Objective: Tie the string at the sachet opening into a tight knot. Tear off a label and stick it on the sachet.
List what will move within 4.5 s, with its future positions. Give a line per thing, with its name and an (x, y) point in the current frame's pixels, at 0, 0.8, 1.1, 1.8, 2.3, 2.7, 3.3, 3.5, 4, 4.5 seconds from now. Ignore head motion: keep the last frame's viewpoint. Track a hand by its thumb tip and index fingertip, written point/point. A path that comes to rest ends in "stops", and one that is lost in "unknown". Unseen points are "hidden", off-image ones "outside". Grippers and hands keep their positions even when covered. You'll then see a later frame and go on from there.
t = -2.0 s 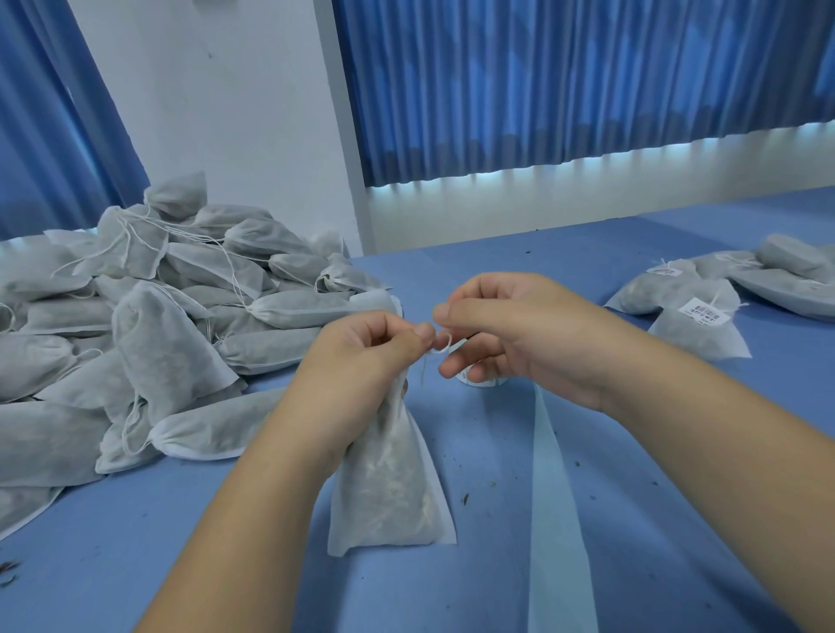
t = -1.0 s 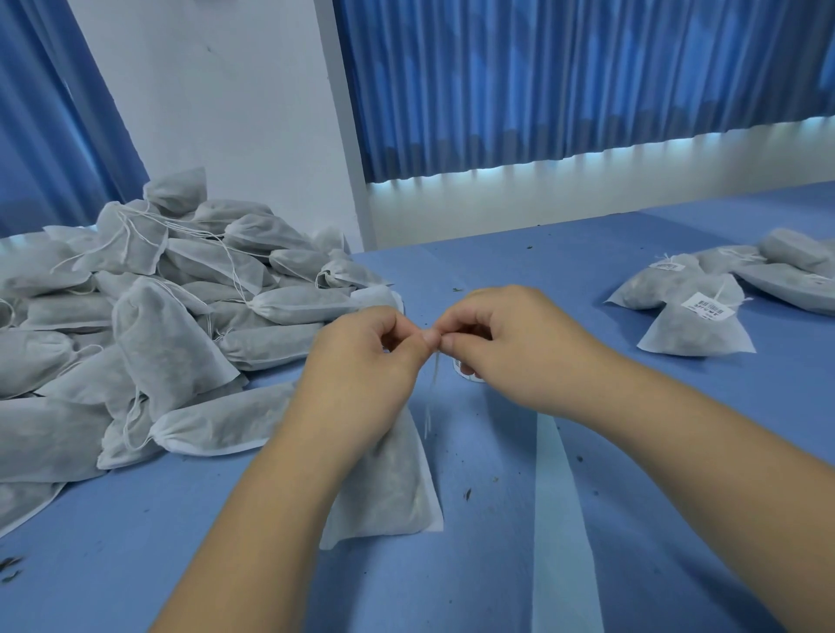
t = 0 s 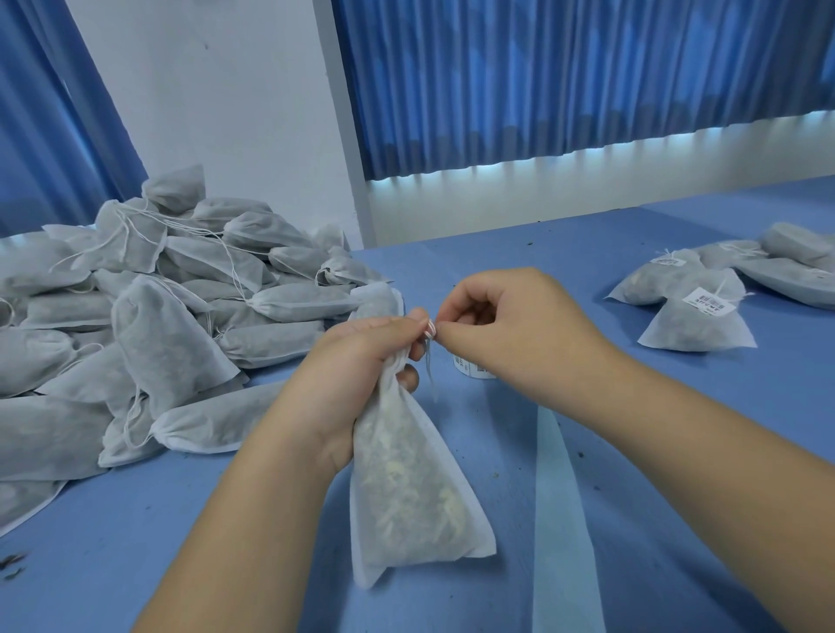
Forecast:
white filled drawstring sachet: (411, 483) (388, 474) (391, 474) (383, 464) (402, 406) (381, 391) (374, 375) (394, 377) (413, 383) (422, 432)
label roll with blue backing strip: (474, 364) (474, 364) (474, 364) (474, 364) (474, 364) (474, 364) (474, 364) (474, 364) (474, 364) (481, 338)
left hand: (434, 316)/(432, 345) (424, 317)/(426, 347) (427, 319)/(428, 348) (437, 337)/(428, 351) (403, 340)/(382, 371) (375, 329)/(391, 342) (400, 357)/(415, 346) (405, 372)/(409, 351) (424, 364)/(363, 277) (414, 387)/(449, 385)
right hand: (433, 325)/(440, 335) (463, 293)/(467, 308) (468, 280)/(470, 289) (502, 261)/(523, 276) (472, 260)/(488, 276) (404, 384)/(407, 395) (417, 382)/(402, 383) (442, 321)/(419, 320) (521, 377)/(519, 323) (452, 436)/(405, 358)

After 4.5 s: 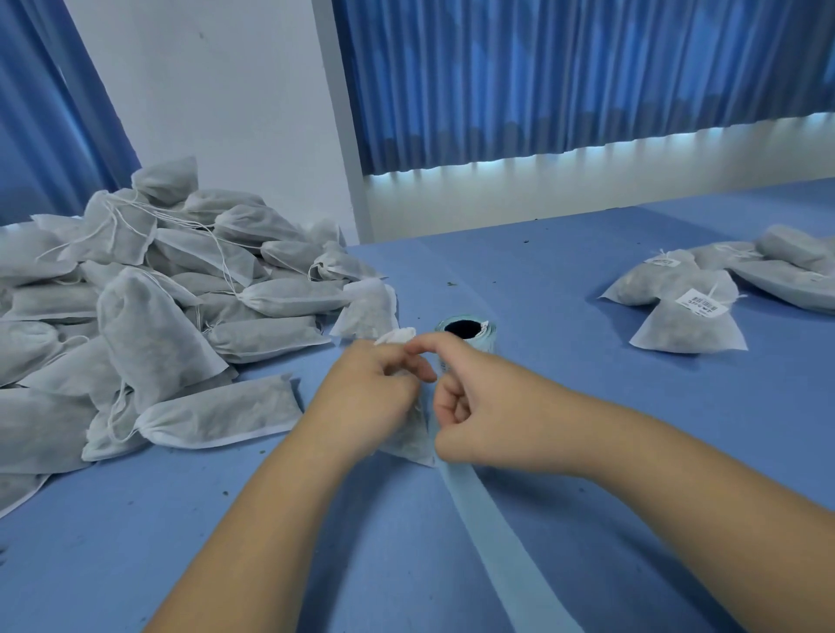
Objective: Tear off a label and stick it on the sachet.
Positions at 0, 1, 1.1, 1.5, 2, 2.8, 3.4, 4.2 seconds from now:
white filled drawstring sachet: (408, 431) (395, 450) (395, 451) (378, 470) (365, 476) (349, 471) (339, 392) (404, 417)
label roll with blue backing strip: (466, 337) (451, 345) (452, 344) (458, 349) (462, 348) (460, 352) (448, 341) hidden
white barcode label: hidden (446, 399) (449, 399) (439, 422) (453, 422) (477, 421) (453, 359) (417, 324)
left hand: (402, 385)/(437, 384) (432, 417)/(450, 407) (426, 417)/(455, 404) (436, 431)/(425, 439) (420, 440)/(439, 430) (402, 431)/(413, 437) (353, 348)/(368, 342) (415, 389)/(468, 343)
right hand: (438, 435)/(392, 356) (452, 398)/(441, 339) (465, 395)/(467, 361) (443, 411)/(471, 407) (425, 430)/(443, 425) (492, 417)/(503, 421) (474, 360)/(473, 368) (448, 319)/(430, 319)

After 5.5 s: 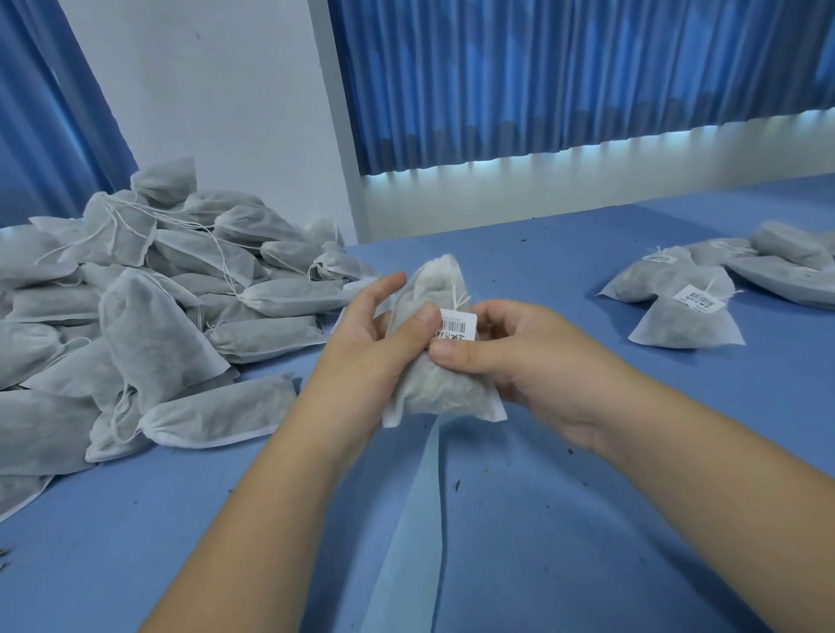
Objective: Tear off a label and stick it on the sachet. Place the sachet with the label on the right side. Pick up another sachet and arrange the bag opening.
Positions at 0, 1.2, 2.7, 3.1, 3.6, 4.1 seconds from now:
white filled drawstring sachet: (441, 365) (468, 311) (588, 278) stops
white filled drawstring sachet: (219, 414) (219, 414) (224, 405) (276, 347) (309, 386) (305, 449)
white filled drawstring sachet: (157, 337) (157, 337) (84, 313) (90, 336) (175, 373) (175, 373)
white barcode label: (454, 328) (482, 291) (592, 264) stops
left hand: (446, 310)/(418, 279) (429, 319)/(426, 305) (161, 321)/(165, 313) (191, 319)/(200, 311) (358, 305)/(365, 333) (408, 340)/(417, 364)
right hand: (428, 355)/(434, 337) (451, 331)/(445, 320) (246, 426)/(252, 389) (316, 361)/(332, 348) (329, 385)/(361, 381) (394, 327)/(378, 336)

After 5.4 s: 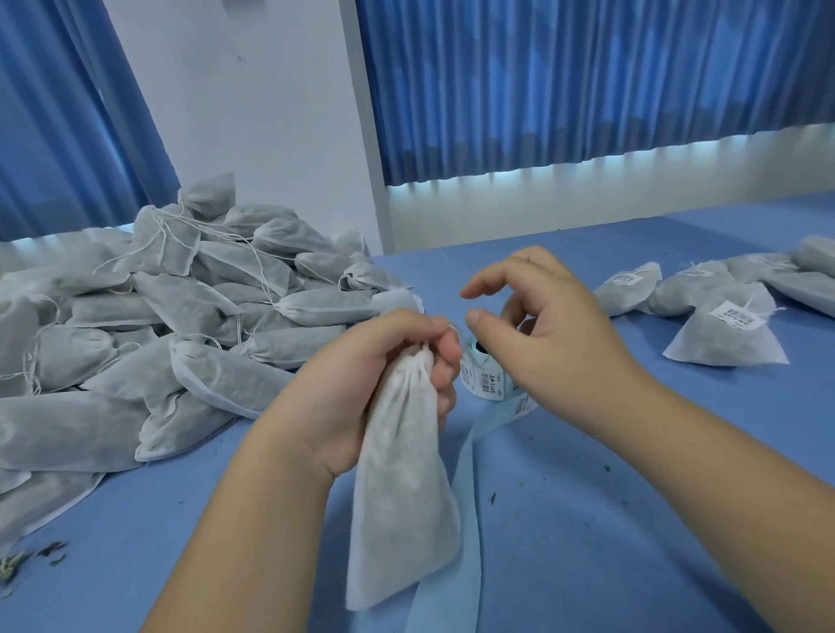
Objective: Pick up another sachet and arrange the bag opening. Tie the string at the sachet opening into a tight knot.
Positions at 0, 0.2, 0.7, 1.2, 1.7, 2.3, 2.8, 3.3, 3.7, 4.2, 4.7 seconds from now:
white filled drawstring sachet: (402, 480) (421, 459) (409, 475) (392, 483) (381, 476) (386, 475) (391, 479) (410, 457) (397, 464) (398, 474) (389, 477)
left hand: (459, 339)/(452, 366) (428, 314)/(427, 344) (445, 339)/(445, 376) (446, 357)/(459, 379) (461, 342)/(464, 359) (449, 336)/(455, 362) (445, 341)/(444, 370) (448, 340)/(456, 353) (441, 334)/(451, 362) (442, 333)/(448, 363) (457, 343)/(443, 370)
right hand: (467, 313)/(460, 304) (457, 313)/(461, 327) (447, 347)/(454, 357) (465, 361)/(464, 372) (471, 364)/(469, 376) (444, 354)/(454, 339) (455, 348)/(434, 351) (455, 351)/(446, 367) (449, 347)/(453, 370) (453, 346)/(444, 360) (456, 348)/(469, 368)

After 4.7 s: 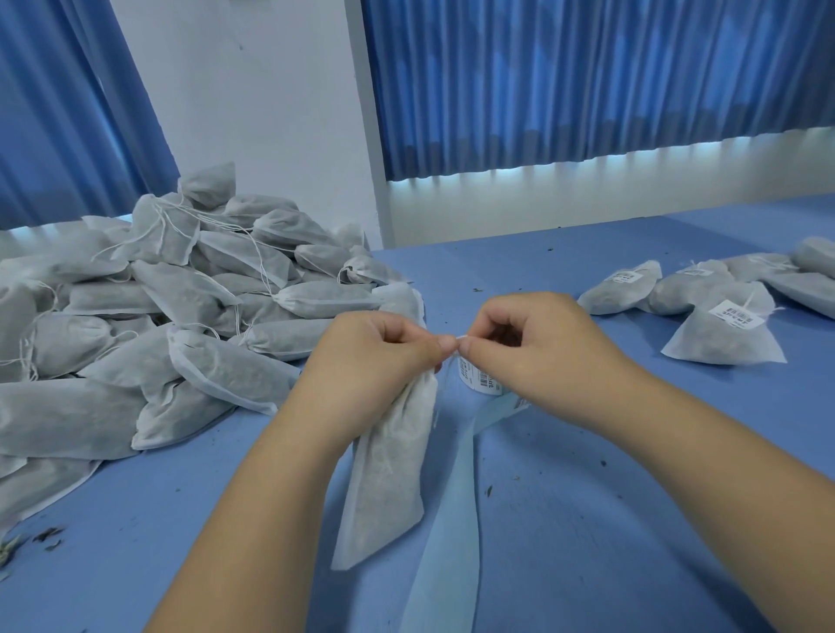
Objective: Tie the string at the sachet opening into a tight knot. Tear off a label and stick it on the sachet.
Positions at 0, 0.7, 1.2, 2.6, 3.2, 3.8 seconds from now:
white filled drawstring sachet: (386, 467) (376, 467) (375, 469) (404, 366) (437, 378) (450, 358)
label roll with blue backing strip: (480, 372) (480, 372) (480, 372) (480, 372) (480, 372) (509, 361)
left hand: (456, 336)/(442, 362) (429, 341)/(426, 361) (436, 343)/(436, 364) (425, 335)/(448, 343) (444, 351)/(453, 361) (446, 335)/(463, 272)
right hand: (455, 341)/(468, 360) (499, 321)/(509, 330) (504, 290)/(507, 306) (437, 376)/(406, 365) (523, 373)/(507, 362) (520, 382)/(535, 392)

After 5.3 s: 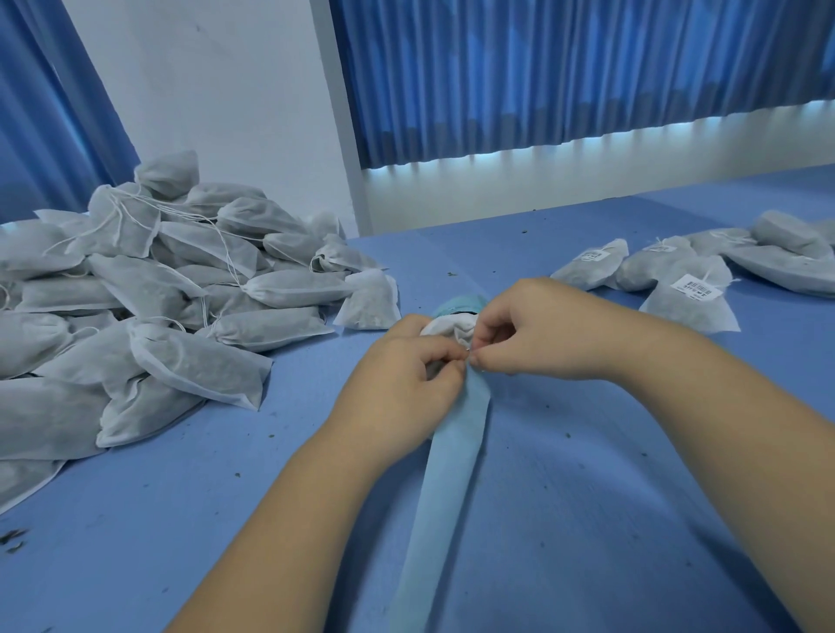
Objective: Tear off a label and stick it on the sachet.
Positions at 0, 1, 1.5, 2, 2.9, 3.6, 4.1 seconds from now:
white filled drawstring sachet: (447, 333) (402, 342) (426, 379) (415, 378) (443, 348) (447, 346) (467, 328)
label roll with blue backing strip: (463, 311) (486, 360) (486, 360) (486, 360) hidden hidden hidden
white barcode label: hidden (461, 280) (422, 291) (409, 323) (441, 311) (449, 322) (467, 304)
left hand: (459, 362)/(484, 365) (391, 318)/(418, 298) (430, 355)/(464, 319) (421, 353)/(462, 315) (435, 336)/(421, 274) (429, 289)/(441, 322) (448, 299)/(451, 316)
right hand: (472, 354)/(479, 364) (484, 283)/(477, 283) (452, 286)/(434, 290) (447, 314)/(425, 320) (418, 331)/(448, 276) (438, 300)/(435, 319) (444, 333)/(437, 332)

